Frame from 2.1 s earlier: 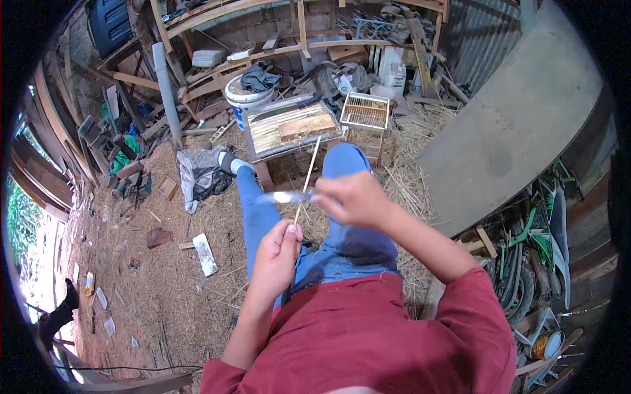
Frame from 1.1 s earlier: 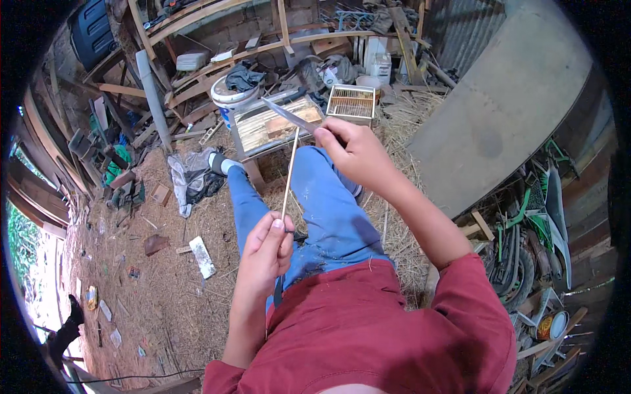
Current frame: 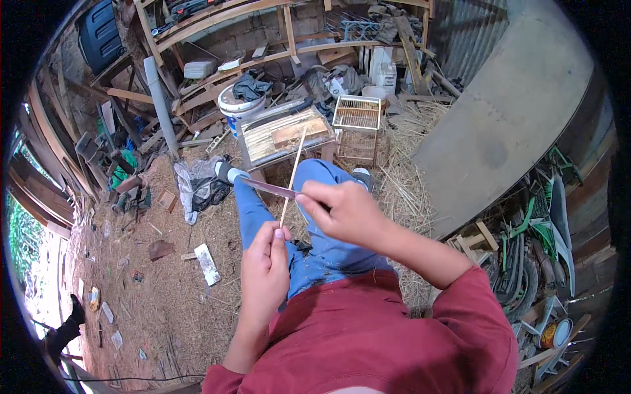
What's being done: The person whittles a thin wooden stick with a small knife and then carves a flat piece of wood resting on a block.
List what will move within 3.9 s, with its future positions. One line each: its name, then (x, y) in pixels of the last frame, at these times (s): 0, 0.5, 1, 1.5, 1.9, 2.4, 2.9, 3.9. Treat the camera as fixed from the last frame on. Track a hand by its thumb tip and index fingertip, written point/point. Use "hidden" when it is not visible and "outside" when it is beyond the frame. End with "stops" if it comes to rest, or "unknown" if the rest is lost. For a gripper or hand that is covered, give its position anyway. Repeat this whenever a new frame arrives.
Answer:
small knife: (281, 191) (287, 178) (298, 150) (280, 189) (312, 137) (268, 210) (299, 155) (287, 198)
left hand: (281, 230)/(289, 238) (279, 231)/(287, 237) (274, 232)/(283, 240) (275, 232)/(279, 236) (280, 236)/(280, 235) (274, 231)/(276, 230) (277, 236)/(277, 232) (281, 234)/(284, 231)
right hand: (305, 190)/(313, 194) (308, 183)/(313, 187) (304, 187)/(311, 189) (303, 195)/(313, 200) (324, 168)/(325, 172) (290, 209)/(301, 212) (315, 175)/(318, 178) (312, 195)/(321, 199)

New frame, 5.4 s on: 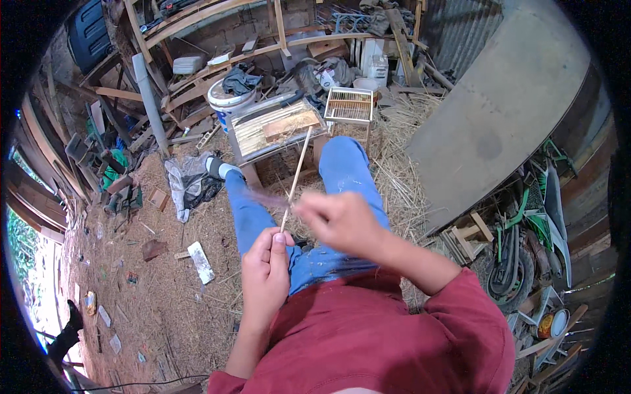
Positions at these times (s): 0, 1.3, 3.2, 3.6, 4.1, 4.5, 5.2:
thin wooden stick: (296, 180) (302, 186) (269, 187) (321, 188) (309, 158) (311, 150) (304, 145)
small knife: (277, 202) (312, 143) (360, 140) (390, 125) (363, 141) (299, 201) (310, 150)
left hand: (280, 233)/(292, 242) (288, 231)/(300, 240) (258, 206)/(266, 203) (265, 222)/(264, 209) (282, 219)/(291, 226) (291, 220)/(303, 230) (290, 217)/(302, 227)
right hand: (299, 203)/(311, 204) (320, 173)/(328, 177) (335, 168)/(334, 171) (373, 151)/(371, 157) (361, 160)/(351, 165) (320, 211)/(326, 202) (319, 180)/(337, 179)

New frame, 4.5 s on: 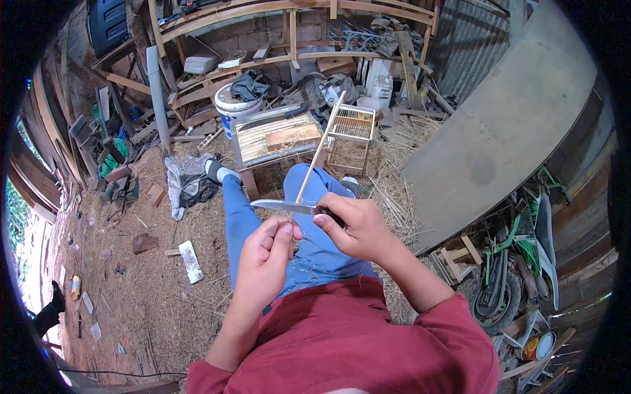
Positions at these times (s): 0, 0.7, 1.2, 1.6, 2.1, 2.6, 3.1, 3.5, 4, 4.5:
thin wooden stick: (314, 161) (309, 156) (303, 166) (306, 178) (275, 183) (267, 149) (260, 132) (254, 112) (265, 106) (265, 104)
small knife: (298, 208) (313, 161) (303, 165) (290, 194) (345, 123) (294, 103) (296, 97) (290, 118) (302, 133) (278, 124)
left hand: (289, 225)/(300, 235) (289, 221)/(299, 232) (285, 229)/(295, 241) (284, 237)/(292, 250) (264, 225)/(271, 239) (250, 179)/(246, 184) (234, 153)/(232, 157) (229, 96)/(232, 100) (253, 96)/(257, 100) (266, 103)/(264, 103)
right hand: (317, 219)/(323, 212) (319, 190)/(336, 191) (310, 188)/(326, 189) (316, 186)/(326, 186) (342, 125)/(338, 135) (285, 116)/(285, 120) (288, 109)/(288, 115) (285, 124)/(285, 130) (301, 135)/(302, 142) (282, 130)/(283, 131)

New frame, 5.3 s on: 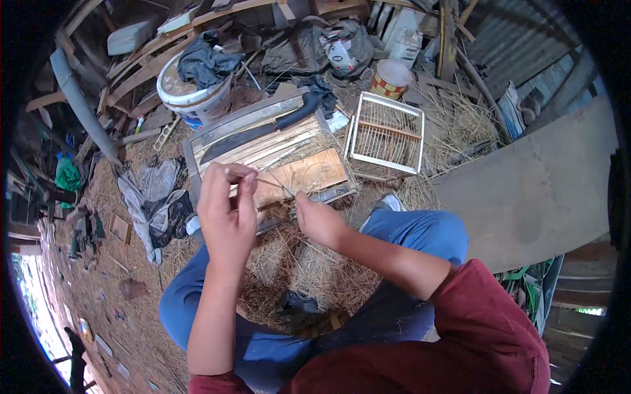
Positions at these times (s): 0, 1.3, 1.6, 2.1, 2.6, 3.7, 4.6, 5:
thin wooden stick: (260, 179) (253, 188) (256, 189) (256, 189) (258, 187) (257, 190) (261, 193) (263, 200)
left hand: (247, 175)/(246, 175) (235, 188)/(241, 187) (237, 191)/(244, 190) (238, 190)/(245, 187) (238, 185)/(244, 184) (239, 195)/(249, 189) (240, 201)/(250, 194) (241, 210)/(250, 203)

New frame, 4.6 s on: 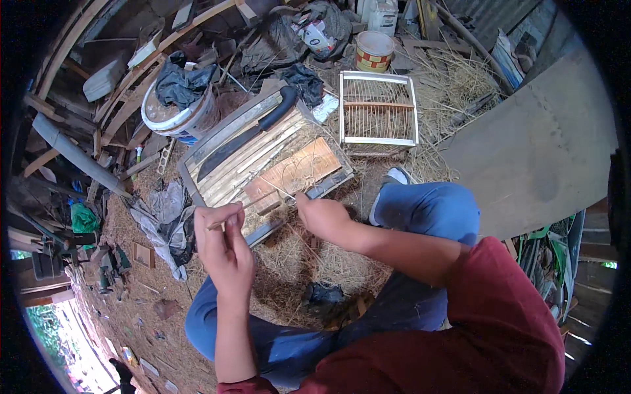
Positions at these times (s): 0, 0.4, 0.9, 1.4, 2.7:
small knife: (282, 191) (273, 195) (281, 189) (271, 193) (268, 194)
left hand: (230, 217)/(235, 210) (232, 225)/(238, 218) (234, 229)/(239, 219) stops
right hand: (301, 209)/(307, 206) (289, 212)/(296, 207) (296, 203)/(303, 201) (290, 210)/(296, 206) (283, 212)/(290, 207)

